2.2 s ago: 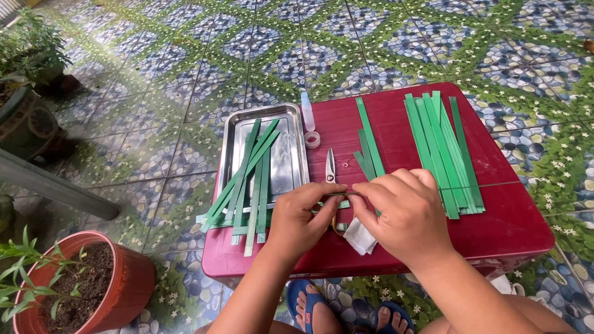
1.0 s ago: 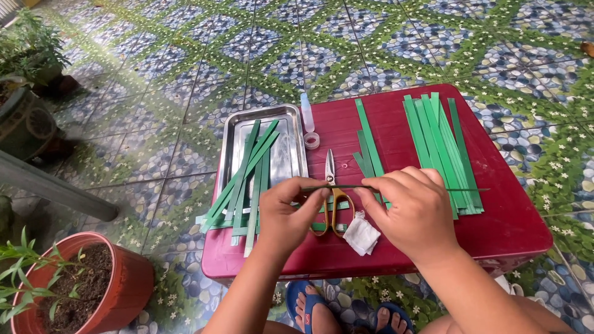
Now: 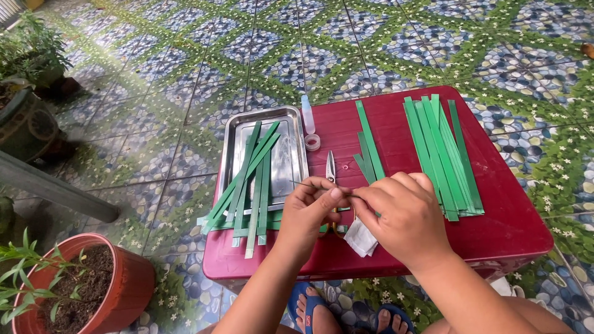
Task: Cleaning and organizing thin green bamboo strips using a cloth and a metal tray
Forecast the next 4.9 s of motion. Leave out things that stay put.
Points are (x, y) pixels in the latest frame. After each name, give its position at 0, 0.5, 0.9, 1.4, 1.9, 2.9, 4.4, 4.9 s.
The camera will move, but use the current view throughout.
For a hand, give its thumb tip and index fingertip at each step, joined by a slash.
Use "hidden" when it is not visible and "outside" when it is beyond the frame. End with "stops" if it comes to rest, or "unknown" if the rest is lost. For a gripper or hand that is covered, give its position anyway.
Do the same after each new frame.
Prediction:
thin green bamboo strip: (385, 197) (373, 201) (373, 206) (375, 204) (369, 202) (357, 198) (310, 196) (314, 199)
left hand: (340, 189)/(332, 187) (337, 192)/(328, 186) (338, 192)/(339, 182) (328, 189)/(333, 180) (329, 184)/(331, 176) (342, 201)/(327, 194) (354, 198)/(349, 188) (349, 196)/(344, 190)

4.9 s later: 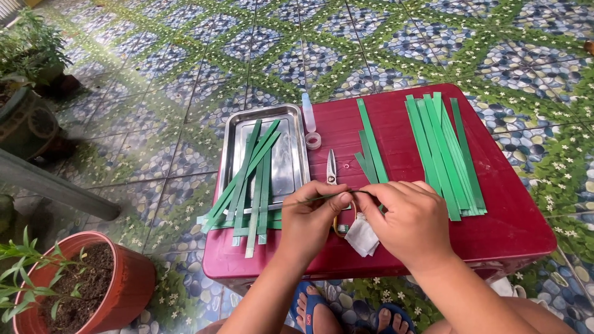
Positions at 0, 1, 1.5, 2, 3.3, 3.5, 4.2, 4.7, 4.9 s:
thin green bamboo strip: (314, 199) (309, 180) (302, 176) (298, 180) (293, 179) (293, 179) (299, 183) (337, 237) (341, 242)
left hand: (349, 195)/(344, 189) (316, 182)/(308, 173) (304, 178)/(295, 169) (310, 182)/(300, 168) (301, 178)/(290, 170) (302, 178)/(289, 170) (306, 183)/(297, 174) (354, 237)/(361, 243) (355, 247)/(364, 255)
right hand: (360, 194)/(363, 196) (377, 187)/(377, 170) (376, 187)/(381, 166) (386, 182)/(375, 171) (387, 185)/(361, 173) (386, 188)/(362, 174) (390, 189)/(362, 186) (382, 181)/(364, 173) (376, 181)/(381, 166)

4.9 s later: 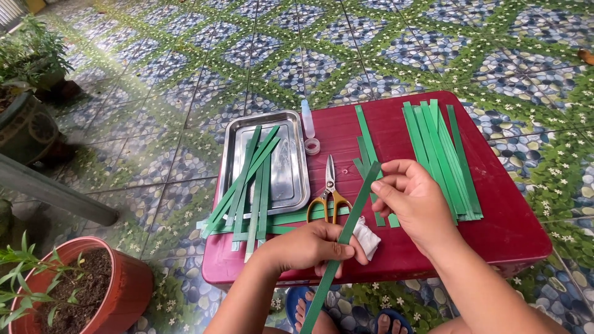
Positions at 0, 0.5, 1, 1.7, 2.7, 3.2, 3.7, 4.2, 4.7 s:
thin green bamboo strip: (341, 245) (338, 246) (330, 206) (355, 172) (362, 169) (363, 167) (378, 205) (396, 214) (394, 221)
left hand: (354, 249)/(363, 258) (352, 251)/(361, 261) (328, 193)/(334, 186) (257, 168)/(279, 167) (263, 169)/(292, 172) (267, 170)/(286, 172) (297, 178)/(309, 182) (340, 200)/(349, 187) (338, 199)/(347, 193)
right hand: (375, 185)/(380, 170) (375, 184)/(380, 164) (349, 228)/(347, 202) (428, 159)/(419, 165) (454, 153)/(418, 156) (458, 154)/(419, 151) (350, 206)/(357, 173) (352, 214)/(355, 215) (353, 210)/(368, 226)

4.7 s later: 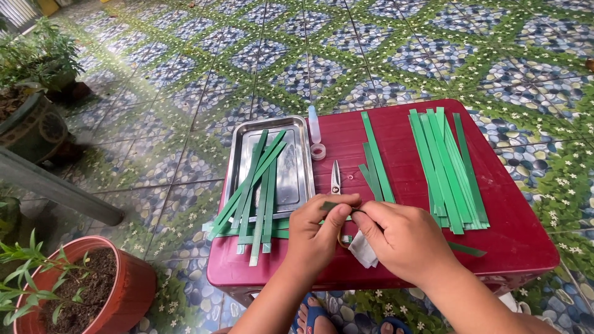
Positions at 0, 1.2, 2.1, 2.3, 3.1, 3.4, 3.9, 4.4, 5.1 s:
thin green bamboo strip: (399, 227) (359, 216) (351, 216) (343, 211) (342, 205) (340, 197) (332, 189) (334, 185) (327, 190)
left hand: (344, 205)/(353, 199) (346, 208)/(355, 193) (339, 209)/(355, 200) (334, 203)/(348, 194) (347, 206)/(355, 198) (329, 196)/(325, 192) (316, 190)/(313, 186) (308, 187)/(305, 183) (308, 183)/(311, 174)
right hand: (358, 216)/(373, 232) (351, 216)/(376, 241) (350, 219)/(370, 245) (349, 219)/(375, 243) (358, 214)/(374, 232) (374, 204)/(374, 200) (390, 197)/(389, 186) (395, 196)/(395, 180) (375, 218)/(365, 217)

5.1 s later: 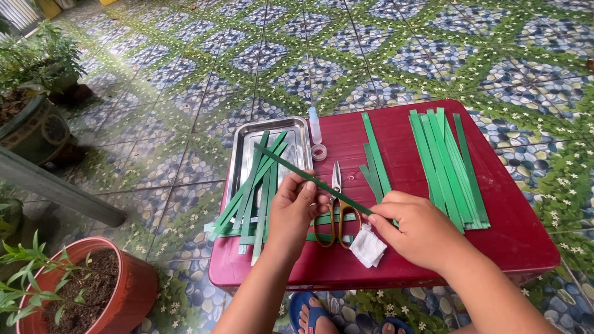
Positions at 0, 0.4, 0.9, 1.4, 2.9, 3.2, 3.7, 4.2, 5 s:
thin green bamboo strip: (329, 189) (431, 157) (445, 174) (436, 170) stops
thin green bamboo strip: (251, 180) (251, 180) (249, 181) (254, 174) (394, 164) (405, 176) (403, 177) (400, 182) (399, 184)
small white cloth: (368, 247) (368, 247) (368, 247) (368, 247) (362, 205) (386, 192) (375, 199) (433, 167) (425, 170)
left hand: (310, 183)/(314, 174) (255, 193)/(245, 180) (233, 204)/(242, 189) (251, 184)/(253, 172) (349, 212)/(356, 212) (351, 216)/(355, 221) (349, 216)/(352, 221) (342, 216)/(345, 222) (344, 217)/(342, 224)
right hand: (377, 218)/(367, 217) (440, 186)/(448, 179) (451, 190)/(458, 183) (425, 184)/(433, 180) (359, 206)/(363, 196) (387, 184)/(390, 195) (372, 193)/(380, 204) (431, 160)/(436, 172) (420, 169)/(420, 164)

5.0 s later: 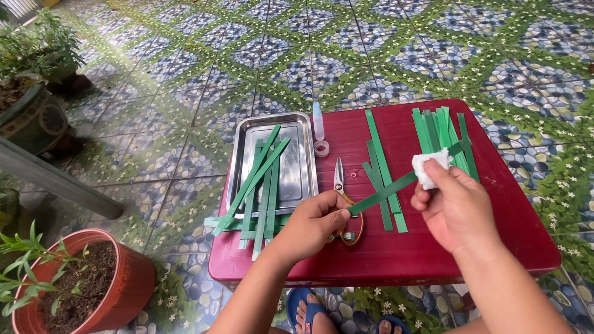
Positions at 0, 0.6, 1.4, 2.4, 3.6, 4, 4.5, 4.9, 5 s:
thin green bamboo strip: (405, 181) (411, 172) (411, 177) (408, 175) (332, 256) (345, 246) (364, 211) stops
small white cloth: (431, 168) (367, 205) (379, 197) (400, 183) (368, 213) (349, 240) (408, 179) (390, 189) (373, 201)
left hand: (347, 213)/(345, 221) (350, 208)/(353, 204) (347, 207)/(350, 204) (344, 205)/(346, 205) (295, 170)/(304, 172) (343, 191)/(350, 195) (353, 227)/(356, 240) stops
right hand: (425, 167)/(424, 162) (360, 195)/(365, 210) (375, 188)/(383, 201) (397, 175)/(404, 186) (360, 210)/(354, 217) (344, 238)/(342, 244) (406, 171)/(407, 183) (384, 181)/(390, 194) (369, 191)/(374, 204)

